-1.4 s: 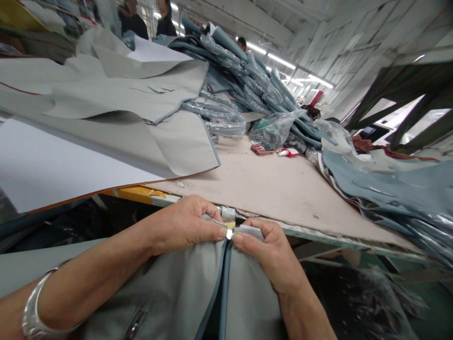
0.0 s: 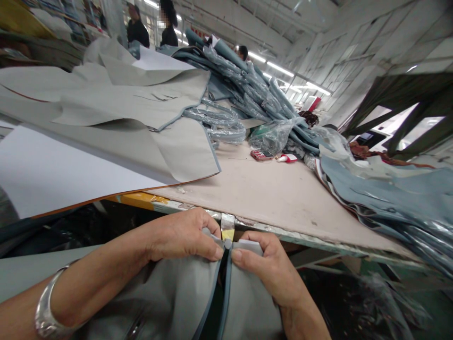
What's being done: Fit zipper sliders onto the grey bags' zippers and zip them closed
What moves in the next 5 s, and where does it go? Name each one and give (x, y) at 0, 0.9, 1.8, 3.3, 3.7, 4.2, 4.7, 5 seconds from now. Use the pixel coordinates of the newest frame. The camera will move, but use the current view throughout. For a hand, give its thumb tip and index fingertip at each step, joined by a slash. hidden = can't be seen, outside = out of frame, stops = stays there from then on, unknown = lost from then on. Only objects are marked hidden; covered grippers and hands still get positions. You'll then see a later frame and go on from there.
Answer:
grey and blue zippered bag panel: (205, 300) (206, 297) (207, 290) (205, 293) stops
left hand: (221, 257)/(215, 258) (228, 252)/(219, 253) (229, 246)/(215, 248) (223, 255)/(215, 256) (226, 250)/(215, 252) (231, 246)/(216, 246) (222, 254)/(214, 255) (221, 254)/(214, 253)
right hand: (231, 255)/(242, 262) (232, 247)/(238, 254) (233, 242)/(239, 252) (231, 251)/(241, 257) (231, 248)/(239, 255) (232, 244)/(238, 252) (230, 254)/(240, 260) (230, 255)/(240, 260)

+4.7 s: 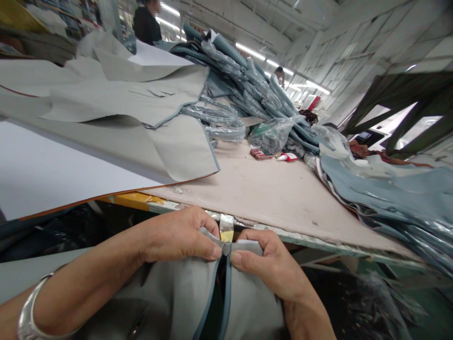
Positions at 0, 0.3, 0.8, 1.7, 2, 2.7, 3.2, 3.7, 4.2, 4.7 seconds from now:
left hand: (220, 258)/(213, 258) (220, 258)/(212, 256) (219, 257)/(213, 255) (219, 258)/(214, 256) (220, 259)/(213, 257) (219, 260)/(213, 257) (219, 259)/(214, 259) (222, 258)/(215, 257) (225, 248)/(215, 249) (225, 250)/(214, 251)
right hand: (229, 258)/(239, 264) (229, 259)/(239, 264) (232, 266)/(241, 268) (230, 260)/(239, 266) (229, 257)/(238, 262) (229, 261)/(239, 266) (229, 257)/(237, 263) (229, 255)/(235, 259) (230, 246)/(237, 249) (232, 247)/(238, 253)

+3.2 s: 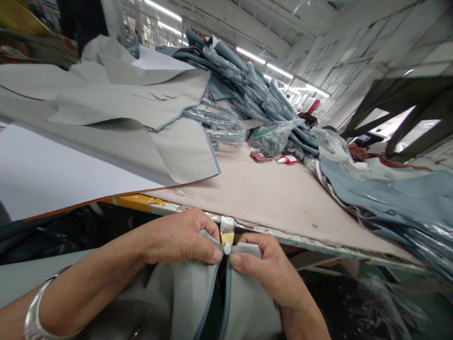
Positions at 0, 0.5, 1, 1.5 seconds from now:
left hand: (220, 261)/(214, 261) (223, 259)/(215, 258) (226, 250)/(215, 251) (225, 252)/(215, 252)
right hand: (230, 259)/(238, 265) (229, 257)/(236, 260) (231, 248)/(238, 251) (233, 249)/(238, 254)

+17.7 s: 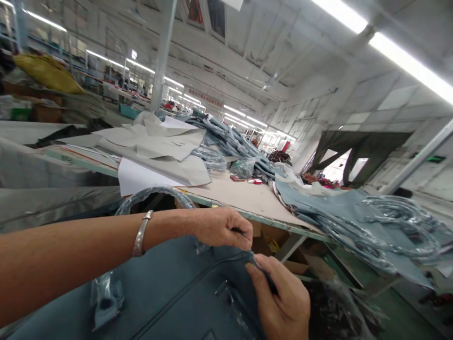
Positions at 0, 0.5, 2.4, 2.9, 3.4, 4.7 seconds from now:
grey and blue zippered bag panel: (177, 297) (176, 298) (233, 274) (224, 277) (152, 324) (199, 234)
left hand: (250, 251)/(244, 254) (250, 233)/(242, 236) (291, 6)/(294, 16) outside unknown
right hand: (255, 267)/(250, 266) (251, 274)/(245, 273) (341, 154)/(334, 163) unknown

